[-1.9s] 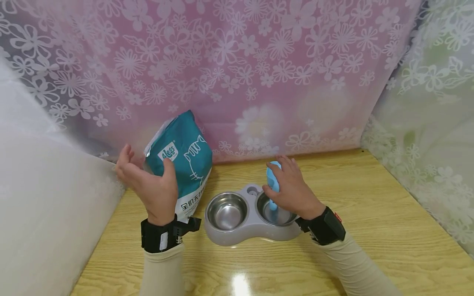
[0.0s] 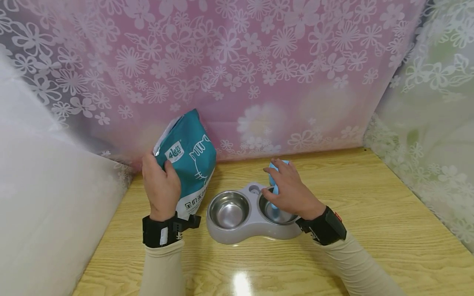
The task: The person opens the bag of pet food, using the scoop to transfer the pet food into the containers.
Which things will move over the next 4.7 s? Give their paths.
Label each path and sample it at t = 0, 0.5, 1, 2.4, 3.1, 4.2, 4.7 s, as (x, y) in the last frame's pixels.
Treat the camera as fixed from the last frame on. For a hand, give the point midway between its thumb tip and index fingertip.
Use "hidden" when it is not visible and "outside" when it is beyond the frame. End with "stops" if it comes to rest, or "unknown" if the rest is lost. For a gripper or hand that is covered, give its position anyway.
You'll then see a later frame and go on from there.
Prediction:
teal and white pet food bag: (184, 164) (186, 164) (188, 164) (190, 165) (191, 166) stops
left hand: (166, 154) (167, 154) (170, 154) (175, 155) (179, 156) (183, 158) (185, 157)

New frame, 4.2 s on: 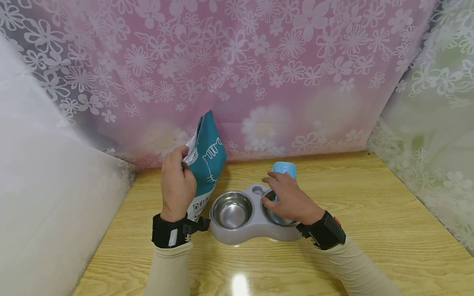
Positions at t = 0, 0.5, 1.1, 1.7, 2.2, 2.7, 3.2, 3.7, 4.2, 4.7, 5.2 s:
teal and white pet food bag: (199, 166) (200, 166) (200, 166) (201, 166) (202, 167) (203, 167) (203, 168) (203, 169) (202, 166) (205, 164) (209, 164)

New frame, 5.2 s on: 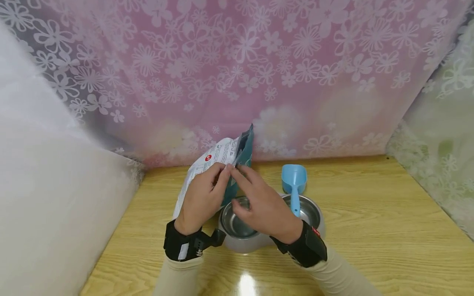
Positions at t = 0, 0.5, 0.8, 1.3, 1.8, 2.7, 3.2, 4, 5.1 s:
left hand: (234, 174) (233, 177) (231, 177) (225, 179) (230, 179) (232, 180) (227, 179) (231, 181) (243, 170)

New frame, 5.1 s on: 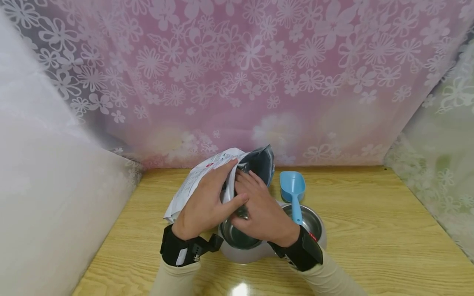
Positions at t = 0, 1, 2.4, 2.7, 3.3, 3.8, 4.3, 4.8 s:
light blue plastic scoop: (294, 193) (294, 193) (294, 193) (294, 193) (287, 188) (292, 148) (296, 128) (295, 154)
right hand: (229, 196) (237, 206) (297, 201) (298, 208) (302, 195) (308, 164) (322, 154) (334, 159)

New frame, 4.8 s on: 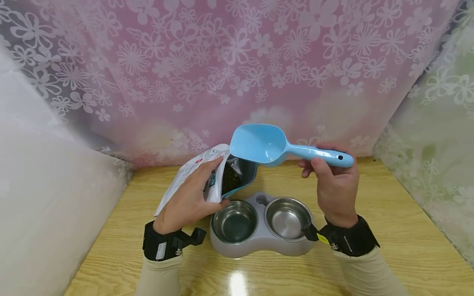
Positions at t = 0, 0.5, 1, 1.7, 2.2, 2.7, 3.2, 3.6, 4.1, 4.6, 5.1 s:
light blue plastic scoop: (280, 149) (282, 164) (256, 170) (243, 178) (241, 180) (241, 180) (241, 180) (241, 181) (241, 181) (242, 181) (241, 185)
right hand: (318, 153) (315, 160) (274, 173) (246, 186) (245, 189) stops

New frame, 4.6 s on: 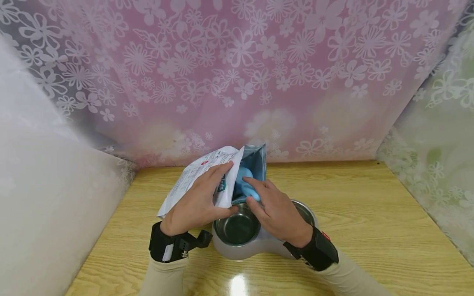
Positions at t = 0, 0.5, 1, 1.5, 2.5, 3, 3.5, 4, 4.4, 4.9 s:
light blue plastic scoop: (247, 183) (246, 186) (244, 186) (245, 184) (249, 173) (253, 172) (256, 170) (258, 169) (260, 166) (262, 166)
left hand: (240, 183) (240, 184) (241, 183) (238, 178) (228, 175) (229, 174) (228, 173) stops
right hand: (248, 189) (249, 192) (253, 186) (260, 180) (273, 173) (283, 168) (291, 162) (300, 159) (304, 157) (309, 156)

